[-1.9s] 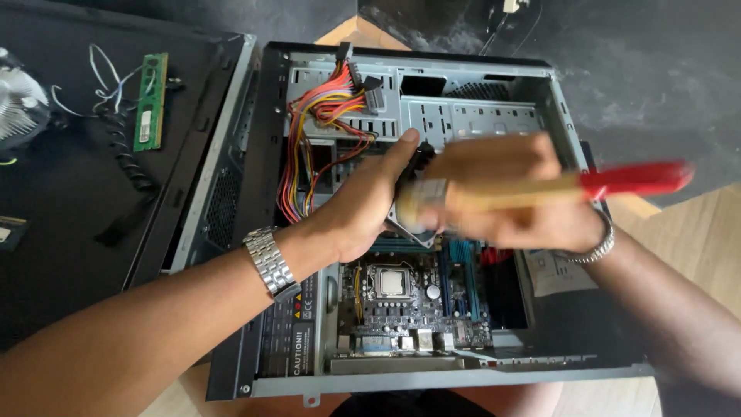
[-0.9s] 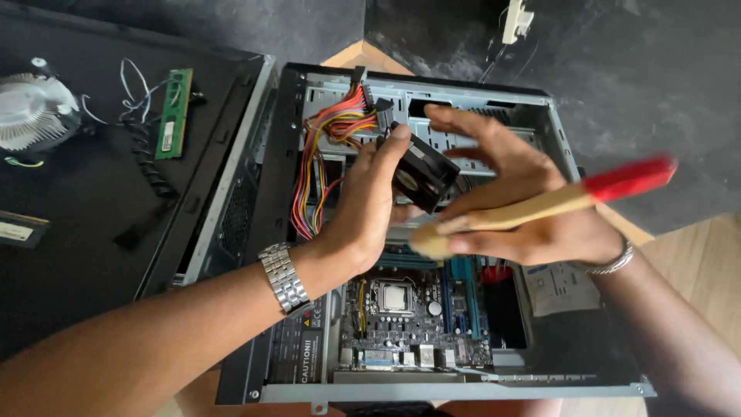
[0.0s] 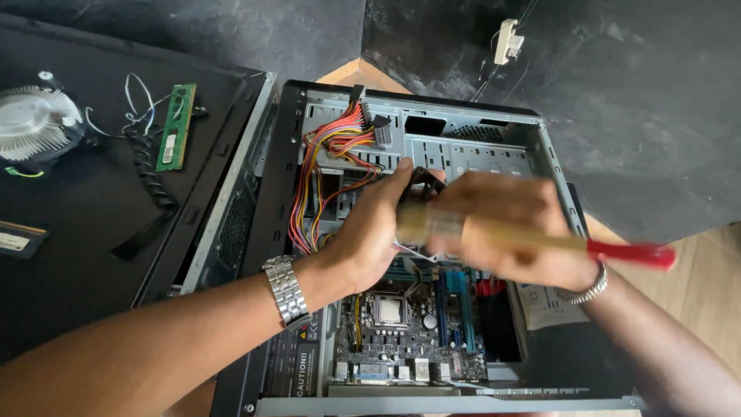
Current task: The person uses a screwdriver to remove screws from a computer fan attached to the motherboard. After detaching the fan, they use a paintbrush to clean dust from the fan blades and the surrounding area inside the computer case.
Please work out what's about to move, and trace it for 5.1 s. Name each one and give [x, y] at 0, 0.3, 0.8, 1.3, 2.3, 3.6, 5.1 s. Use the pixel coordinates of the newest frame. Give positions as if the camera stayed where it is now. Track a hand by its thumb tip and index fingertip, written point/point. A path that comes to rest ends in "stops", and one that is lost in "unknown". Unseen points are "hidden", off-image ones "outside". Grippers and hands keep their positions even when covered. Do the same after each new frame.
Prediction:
wooden paintbrush with red tip: [535, 240] [534, 223] [543, 214] [537, 198] [487, 272] [548, 207] [587, 255]
black computer fan with cable: [417, 203] [419, 199] [422, 204] [418, 200] [409, 190] [418, 199] [423, 186]
left hand: [406, 161]/[449, 179] [406, 156]/[444, 172] [407, 160]/[448, 175] [399, 155]/[443, 178] [386, 149]/[430, 163] [402, 154]/[443, 177] [417, 144]/[431, 137]
right hand: [446, 248]/[439, 211] [466, 235]/[449, 211] [466, 210]/[466, 221] [446, 203]/[467, 213] [430, 234]/[428, 233] [454, 208]/[468, 208] [506, 238]/[515, 215]

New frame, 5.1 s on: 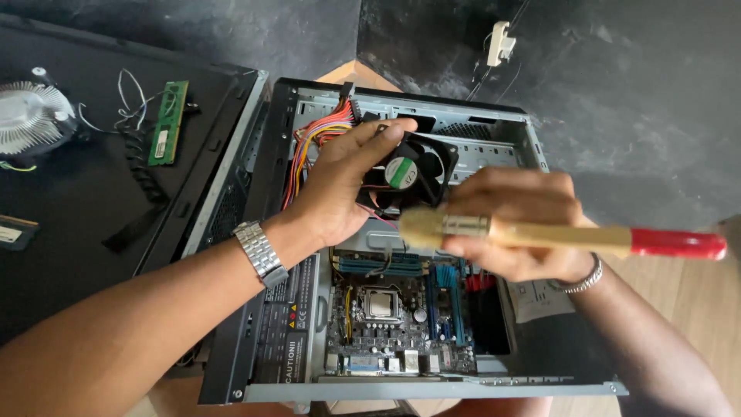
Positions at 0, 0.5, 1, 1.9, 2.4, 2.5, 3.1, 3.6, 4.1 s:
wooden paintbrush with red tip: [562, 236] [614, 187] [596, 183] [560, 146] [566, 178] [577, 163] [553, 166] [556, 188] [563, 195]
black computer fan with cable: [405, 174] [423, 213] [417, 203] [411, 161] [403, 179] [395, 148] [404, 139] [410, 189] [397, 200]
left hand: [398, 132]/[413, 126] [428, 180]/[445, 172] [450, 231]/[451, 144] [422, 193]/[403, 153] [428, 212]/[423, 183] [418, 188]/[415, 154] [415, 159]/[407, 135] [418, 220]/[402, 190] [416, 227]/[419, 216]
right hand: [484, 222]/[494, 200] [509, 143]/[513, 165] [486, 200]/[482, 171] [458, 166]/[449, 142] [482, 178]/[474, 161] [475, 166]/[472, 151] [475, 184]/[453, 168] [450, 223]/[430, 184] [460, 207]/[446, 162]

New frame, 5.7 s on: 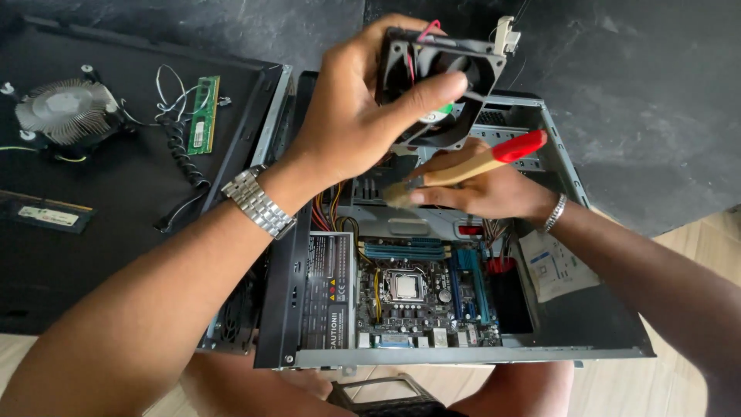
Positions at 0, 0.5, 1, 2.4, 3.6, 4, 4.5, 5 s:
wooden paintbrush with red tip: [465, 169] [491, 161] [555, 107] [538, 113] [573, 149] [607, 152] [575, 166] [606, 172]
black computer fan with cable: [438, 93] hidden hidden [440, 197] [423, 182] [413, 188] [419, 182] [421, 192]
right hand: [416, 200]/[420, 197] [425, 180]/[425, 173] [510, 121]/[495, 128] [488, 115]/[476, 139] [488, 145]/[491, 139] [500, 149]/[501, 137] [490, 157]/[490, 145] [505, 154]/[506, 144]

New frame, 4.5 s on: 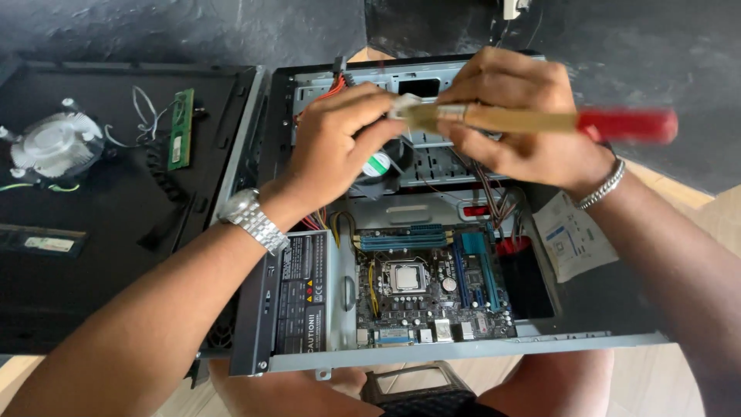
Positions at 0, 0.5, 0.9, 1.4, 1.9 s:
wooden paintbrush with red tip: [538, 122] [571, 123] [562, 113] [553, 110] [516, 133]
black computer fan with cable: [376, 164] [380, 175] [379, 198] [372, 225] [369, 248]
left hand: [407, 121]/[410, 107] [414, 136]/[418, 129] [422, 161]/[427, 160] [417, 205]/[433, 198] [411, 238]/[424, 237]
right hand: [439, 126]/[442, 112] [450, 120]/[456, 108] [452, 138]/[451, 126] [455, 170]/[442, 148] [439, 198]/[429, 183]

